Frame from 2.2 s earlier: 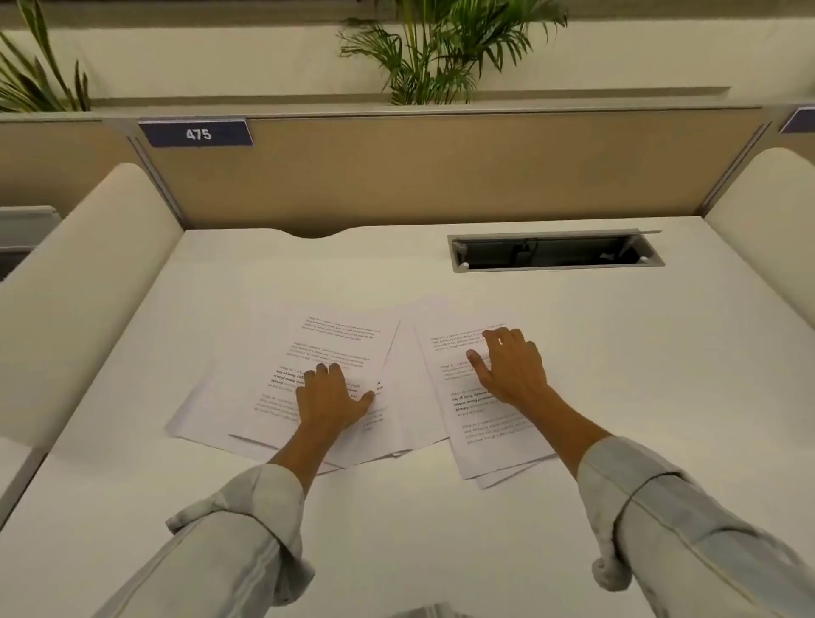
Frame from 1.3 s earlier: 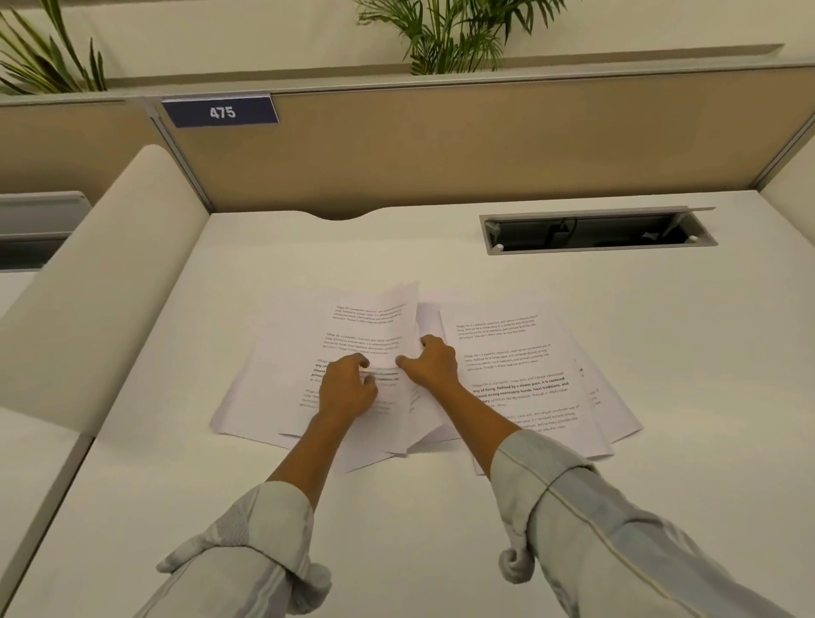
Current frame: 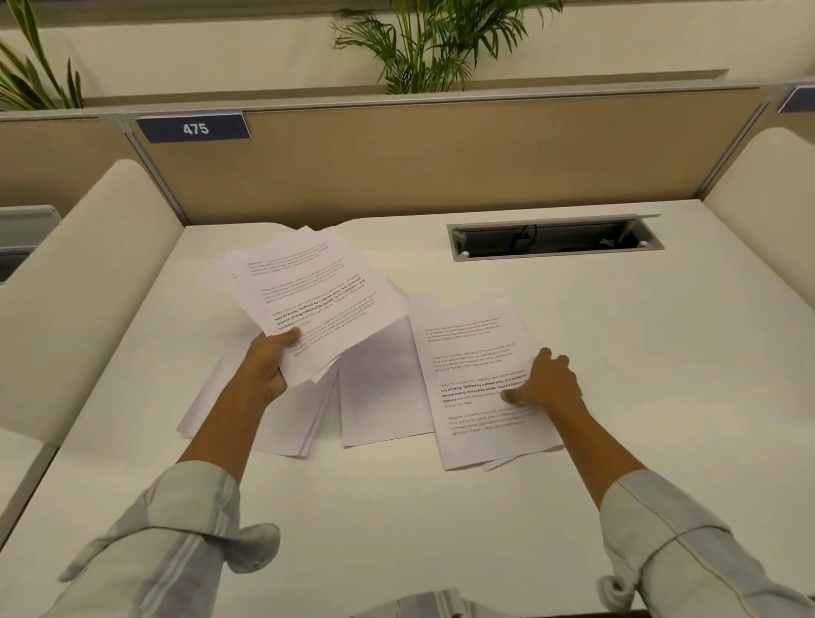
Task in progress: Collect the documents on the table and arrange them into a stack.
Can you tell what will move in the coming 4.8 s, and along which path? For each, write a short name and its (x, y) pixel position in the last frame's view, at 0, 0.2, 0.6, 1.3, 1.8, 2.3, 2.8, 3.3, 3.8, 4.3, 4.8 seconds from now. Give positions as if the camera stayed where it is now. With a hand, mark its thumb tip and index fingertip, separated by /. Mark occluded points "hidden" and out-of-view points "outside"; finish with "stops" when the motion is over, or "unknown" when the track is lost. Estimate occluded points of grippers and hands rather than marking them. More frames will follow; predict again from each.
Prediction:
bunch of printed papers: (316, 301) (324, 302) (348, 292) (442, 318) (392, 302) (378, 307) (420, 314) (487, 347) (500, 335) (488, 351) (474, 354)
printed paper sheet: (479, 382) (487, 380) (572, 210) (474, 330) hidden hidden hidden hidden hidden hidden hidden
printed paper sheet: (507, 460) (507, 460) (507, 460) (507, 460) (511, 383) (531, 358) (499, 246) (489, 347) hidden hidden hidden
white paper sheets with blank backs: (261, 405) (261, 405) (261, 405) (261, 405) (261, 405) (261, 405) (261, 405) (261, 405) (275, 377) (269, 371) (297, 306)
left hand: (303, 334)/(300, 316) (312, 340)/(307, 317) (330, 331)/(327, 310) (401, 310)/(424, 312) (378, 343)/(374, 321) (363, 345)/(358, 323) (416, 339)/(414, 314) (437, 353)/(449, 350) (341, 385)/(305, 369) (314, 393)/(302, 370) (301, 309)/(289, 315)
right hand: (500, 396)/(544, 363) (517, 384)/(543, 362) (622, 233)/(619, 228) (496, 312)/(505, 292) (525, 388)/(564, 359) (569, 342)/(587, 330) (549, 275)/(554, 267) (523, 348)/(508, 335) (530, 356)/(521, 337) (517, 371)/(511, 352) (505, 371)/(500, 355)

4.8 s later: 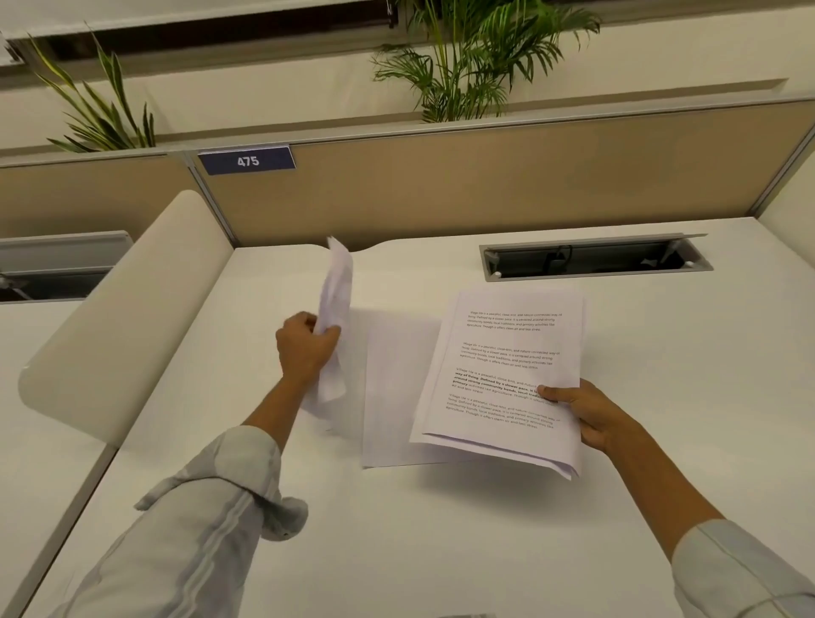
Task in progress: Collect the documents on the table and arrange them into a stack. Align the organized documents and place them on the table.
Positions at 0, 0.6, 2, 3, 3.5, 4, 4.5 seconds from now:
bunch of printed papers: (504, 376) (486, 354) (617, 348) (525, 338) (511, 340) (494, 306) (492, 320)
white paper sheets with blank backs: (331, 325) (476, 348) hidden hidden hidden hidden hidden
white paper sheet with blank back: (401, 389) (401, 389) (441, 388) (546, 315) (543, 332) hidden hidden
left hand: (335, 327)/(324, 332) (433, 354)/(428, 341) (486, 408)/(458, 391) (466, 325)/(465, 321) (471, 330)/(443, 301) (459, 279)/(442, 265) (468, 296)/(459, 276)
right hand: (535, 395)/(531, 377) (519, 374)/(511, 361) (646, 389)/(650, 370) (562, 373)/(557, 356) (571, 325)/(548, 327) (524, 324)/(530, 298) (522, 343)/(516, 310)

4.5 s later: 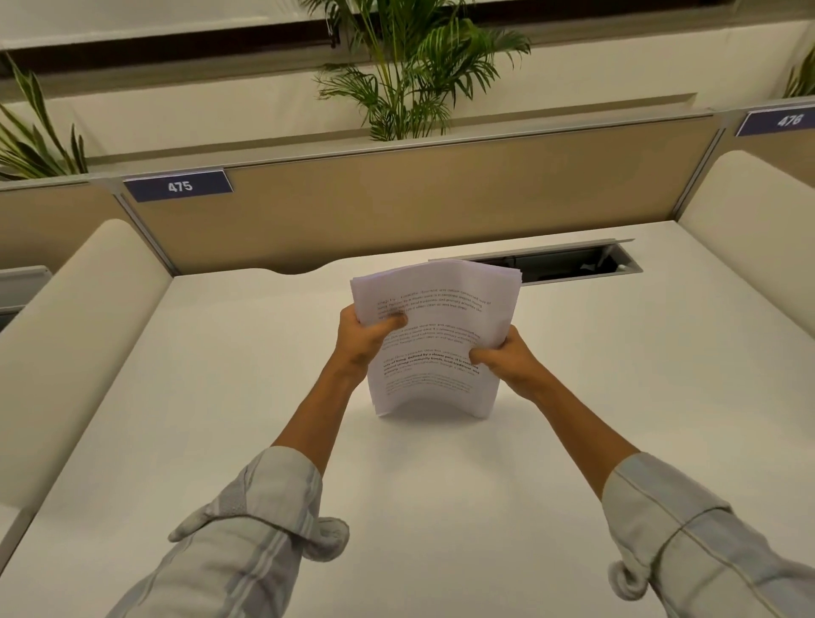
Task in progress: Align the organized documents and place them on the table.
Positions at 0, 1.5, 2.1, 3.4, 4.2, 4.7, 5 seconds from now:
bunch of printed papers: (434, 339) (399, 355) (401, 359) (409, 309) (383, 287) stops
left hand: (407, 317)/(399, 297) (352, 360)/(339, 340) (354, 389)/(344, 362) (392, 378)/(389, 353) (352, 338)/(356, 317) (352, 322)/(354, 313) (353, 315)/(355, 309)
right hand: (465, 359)/(457, 327) (451, 346)/(452, 323) (453, 370)/(448, 341) (407, 374)/(426, 360) (442, 335)/(438, 328) (430, 314)/(425, 316) (427, 314)/(425, 315)

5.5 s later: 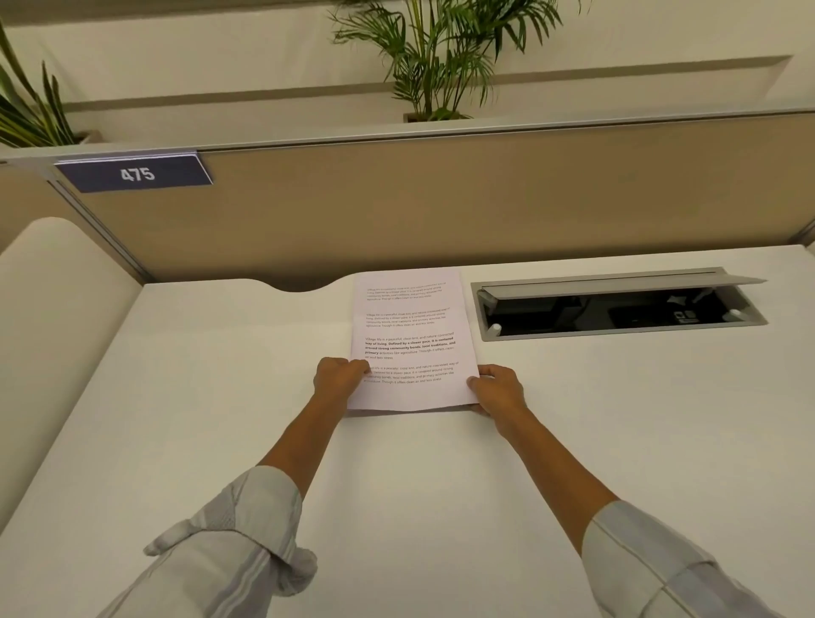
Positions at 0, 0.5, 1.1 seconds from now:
left hand: (366, 369)/(358, 370) (350, 389)/(348, 378) (349, 385)/(343, 390)
right hand: (474, 381)/(470, 371) (472, 381)/(467, 380) (467, 382)/(482, 396)

